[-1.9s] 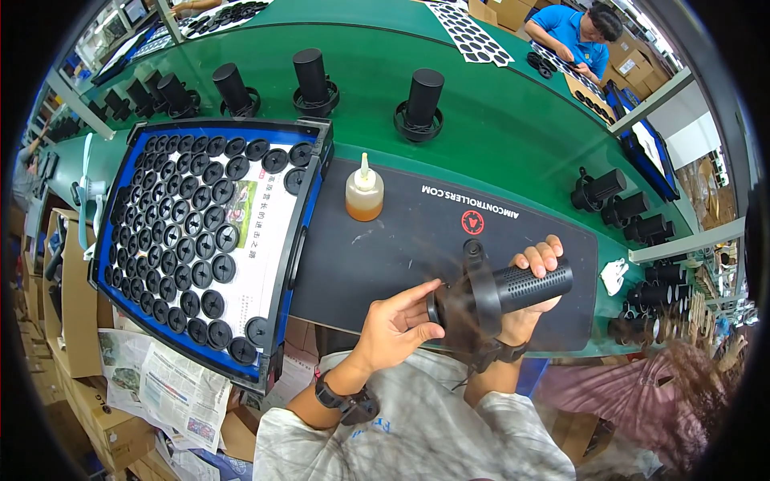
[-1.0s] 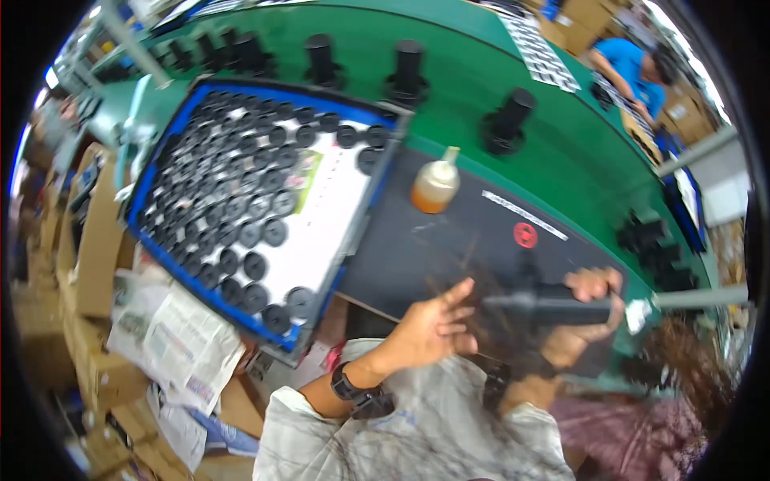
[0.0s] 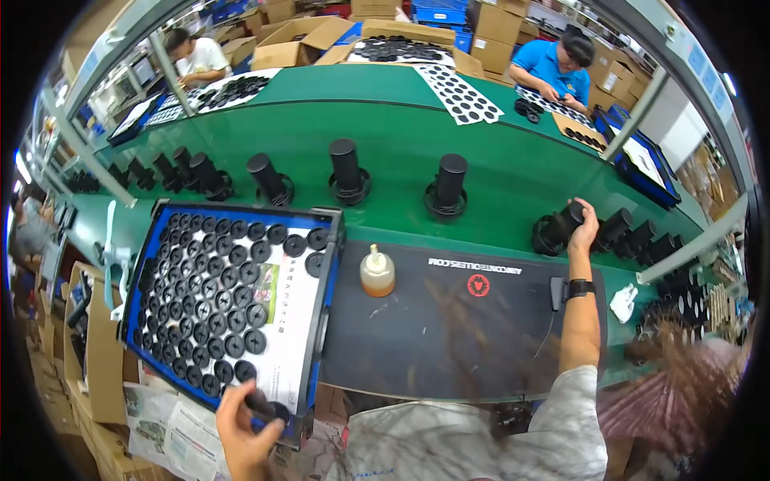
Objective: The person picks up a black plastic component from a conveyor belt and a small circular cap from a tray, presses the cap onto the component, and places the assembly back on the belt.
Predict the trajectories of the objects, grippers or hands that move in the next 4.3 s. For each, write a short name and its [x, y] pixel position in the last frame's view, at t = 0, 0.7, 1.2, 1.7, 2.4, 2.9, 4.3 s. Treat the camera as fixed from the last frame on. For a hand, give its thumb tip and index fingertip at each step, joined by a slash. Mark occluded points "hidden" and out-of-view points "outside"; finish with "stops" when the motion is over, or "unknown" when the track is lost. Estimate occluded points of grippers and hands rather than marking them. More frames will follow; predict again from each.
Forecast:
black cylindrical component with ring mount: [559, 228] [602, 241] stops
black cylindrical component with ring mount: [448, 188] [484, 203] [504, 336] [504, 337] [495, 334] [525, 324] [557, 217]
black cylindrical component with ring mount: [348, 172] [348, 172] [348, 172] [348, 172] [348, 172] [348, 172] [404, 187]
small black round cap: [259, 403] [403, 362] [444, 362] [453, 364] [441, 355] hidden hidden
left hand: [279, 422]/[252, 387] [379, 363]/[391, 335] [451, 386]/[436, 342] [459, 382]/[449, 345] [450, 374]/[436, 336] [435, 386]/[420, 341] [285, 419]/[273, 404]
right hand: [584, 209]/[578, 198] [521, 193]/[516, 171] [547, 306]/[535, 293] [551, 312]/[538, 299] [545, 311]/[525, 297] [575, 313]/[549, 295] [404, 173]/[421, 151]

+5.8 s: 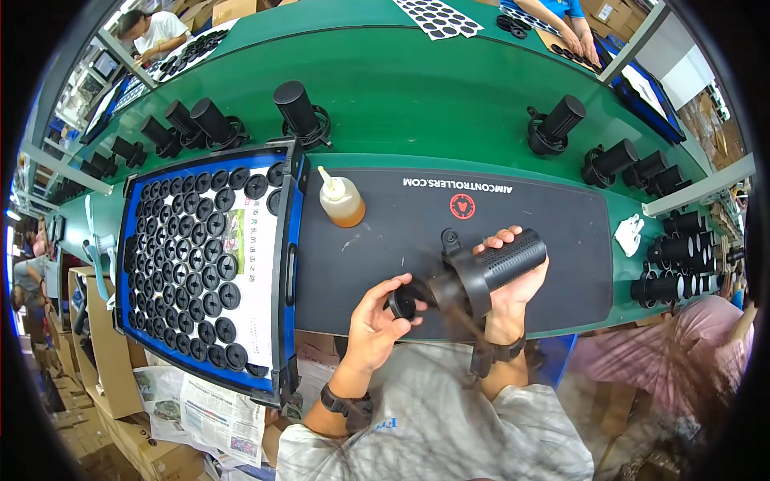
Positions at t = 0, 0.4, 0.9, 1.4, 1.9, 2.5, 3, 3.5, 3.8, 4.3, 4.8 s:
black cylindrical component with ring mount: [484, 272] [486, 272] [476, 274] [440, 279] [505, 234] [524, 119] [469, 134] stops
black cylindrical component with ring mount: [300, 115] [300, 115] [300, 115] [300, 115] [300, 115] [300, 115] [337, 111] [457, 208] [471, 241] [467, 257] [448, 251]
small black round cap: [236, 356] [236, 356] [236, 356] [236, 356] [238, 355] [249, 353] [364, 298] [384, 287] [390, 295] [401, 296] [383, 296]
left hand: [401, 317]/[402, 284] [413, 325]/[400, 282] [424, 325]/[409, 286] [409, 338]/[388, 286] [242, 363]/[221, 349] [266, 372]/[239, 345] [358, 304]/[361, 271] [379, 302]/[379, 260] [394, 315]/[381, 263] [399, 318]/[389, 270] [389, 321]/[365, 272]
right hand: [540, 244]/[520, 231] [541, 245]/[520, 230] [537, 245]/[511, 229] [528, 238]/[495, 227] [567, 206]/[538, 192] [557, 93]/[549, 89] [344, 108]/[356, 78] [550, 177]/[528, 149] [539, 199]/[520, 183] [544, 217]/[516, 195] [522, 211]/[486, 187]

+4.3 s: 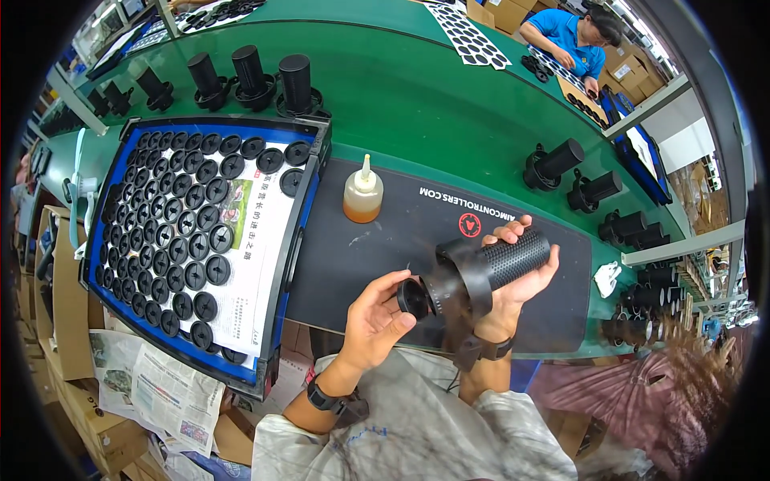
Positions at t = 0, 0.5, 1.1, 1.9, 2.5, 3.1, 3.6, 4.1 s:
black cylindrical component with ring mount: [486, 269] [461, 263] [483, 266] [463, 275] [473, 272] [426, 247] [499, 183] [549, 152]
small black round cap: [414, 298] [397, 295] [394, 304] [401, 296] [406, 288] hidden hidden hidden
left hand: [413, 318]/[405, 271] [402, 321]/[384, 268] [388, 314]/[392, 275] [399, 301]/[399, 274] [399, 291]/[406, 270] [341, 441]/[380, 390] [214, 345]/[187, 327] [218, 345]/[194, 335]
right hand: [553, 246]/[533, 222] [533, 238]/[504, 211] [542, 237]/[527, 226] [530, 241]/[506, 231] [536, 242]/[511, 233] [503, 230]/[470, 215] [562, 157]/[539, 142] [566, 120]/[562, 112]

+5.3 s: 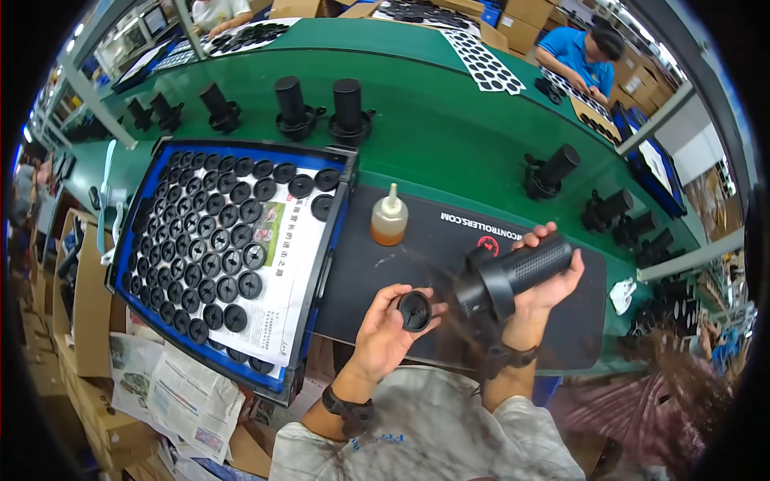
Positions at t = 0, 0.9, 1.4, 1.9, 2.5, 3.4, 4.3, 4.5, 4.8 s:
black cylindrical component with ring mount: [511, 277] [511, 304] [525, 319] [496, 281] [545, 185] stops
black cylindrical component with ring mount: [349, 113] [349, 113] [349, 113] [349, 113] [349, 113] [494, 257] [497, 286] [497, 296] [493, 297]
small black round cap: [413, 310] [434, 318] hidden hidden hidden hidden hidden hidden hidden
small black round cap: [235, 317] [235, 317] [235, 317] [238, 312] [247, 323] [415, 305] [433, 314] stops
left hand: [397, 311]/[410, 286] [447, 340]/[432, 304] [418, 351]/[414, 311] [257, 309]/[237, 281] [266, 340]/[240, 308] [426, 327]/[405, 277] [446, 338]/[427, 286] [439, 328]/[435, 293] [434, 322]/[433, 296]
right hand: [569, 246]/[553, 222] [560, 275]/[549, 258] [582, 283]/[559, 266] [552, 255]/[522, 245] [555, 132]/[560, 118] [573, 247]/[549, 203] [562, 254]/[542, 233] [564, 264]/[542, 255] [556, 269]/[526, 264]

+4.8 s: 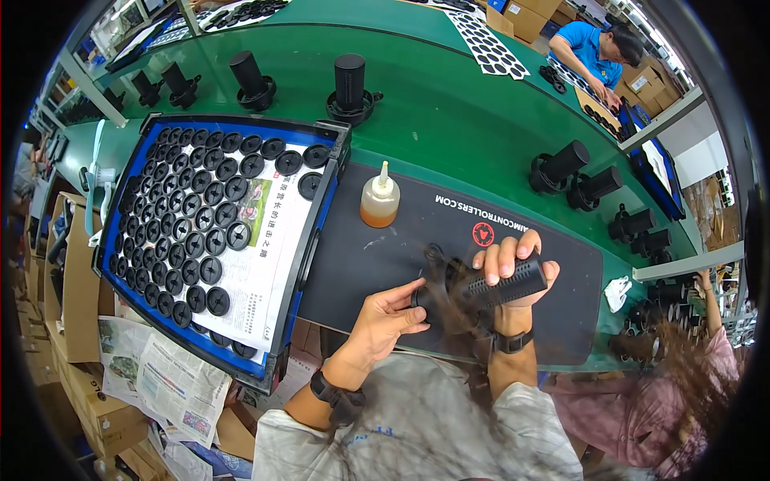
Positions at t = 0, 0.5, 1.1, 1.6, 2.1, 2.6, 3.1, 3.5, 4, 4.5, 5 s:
black cylindrical component with ring mount: [487, 289] [510, 281] [496, 285] [496, 290] [497, 289] [485, 284] [535, 172] [545, 169] stops
black cylindrical component with ring mount: [350, 89] [350, 89] [350, 89] [350, 89] [350, 89] [350, 89] [350, 89] [350, 89] [440, 105] [518, 265] [510, 280]
small black round cap: [421, 303] [423, 297] [434, 305] [440, 309] [440, 310] hidden hidden hidden hidden hidden hidden
small black round cap: [218, 301] [218, 301] [218, 301] [218, 301] [218, 301] [218, 301] [216, 300] [199, 321] [345, 303] [420, 295] [445, 309]
left hand: [423, 311]/[423, 281] [421, 305]/[427, 277] [429, 318]/[435, 281] [440, 327]/[437, 285] [443, 322]/[438, 285] [330, 404]/[337, 366] [229, 313]/[210, 290] [224, 347]/[201, 310] [349, 311]/[351, 274] [418, 322]/[418, 271] [451, 338]/[438, 285]
right hand: [556, 263]/[525, 256] [579, 263]/[550, 250] [555, 252]/[552, 246] [560, 259]/[558, 257] [566, 266]/[559, 257] [571, 280]/[543, 261] [582, 165]/[569, 150] [560, 134]/[566, 119] [466, 95]/[490, 71] [577, 249]/[557, 218] [555, 249]/[548, 240]

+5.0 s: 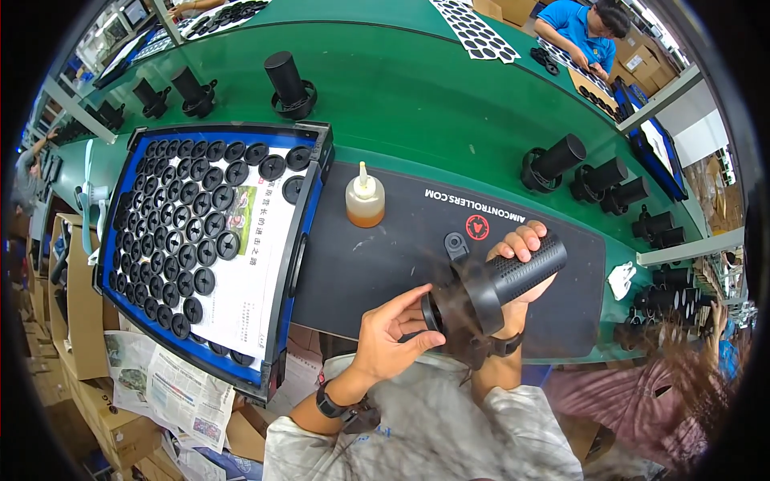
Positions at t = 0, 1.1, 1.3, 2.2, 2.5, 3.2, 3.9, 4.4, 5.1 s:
black cylindrical component with ring mount: [499, 283] [495, 243] [524, 147] [538, 152] stops
black cylindrical component with ring mount: [290, 85] [290, 85] [290, 85] [329, 85] [482, 90] [471, 286] [468, 292] [496, 217] [484, 97]
small black round cap: [192, 310] [192, 310] [194, 309] [283, 356] [326, 313] [405, 326] [406, 325] hidden hidden
small black round cap: [295, 190] [295, 190] [295, 190] [295, 190] [295, 190] [295, 190] [295, 190] [295, 190] [205, 245]
left hand: [442, 341]/[428, 285] [202, 322]/[177, 308] [210, 318]/[184, 304] [308, 377]/[281, 329] [324, 331]/[322, 282] [417, 350]/[399, 292] [416, 349]/[399, 290] [285, 226]/[271, 197] [218, 272]/[206, 233]
right hand: [551, 243]/[543, 233] [558, 224]/[524, 206] [560, 131]/[543, 119] [352, 56]/[353, 45] [584, 80]/[549, 46] [543, 239]/[522, 218] [557, 251]/[530, 228] [546, 200]/[522, 175] [399, 53]/[388, 25]

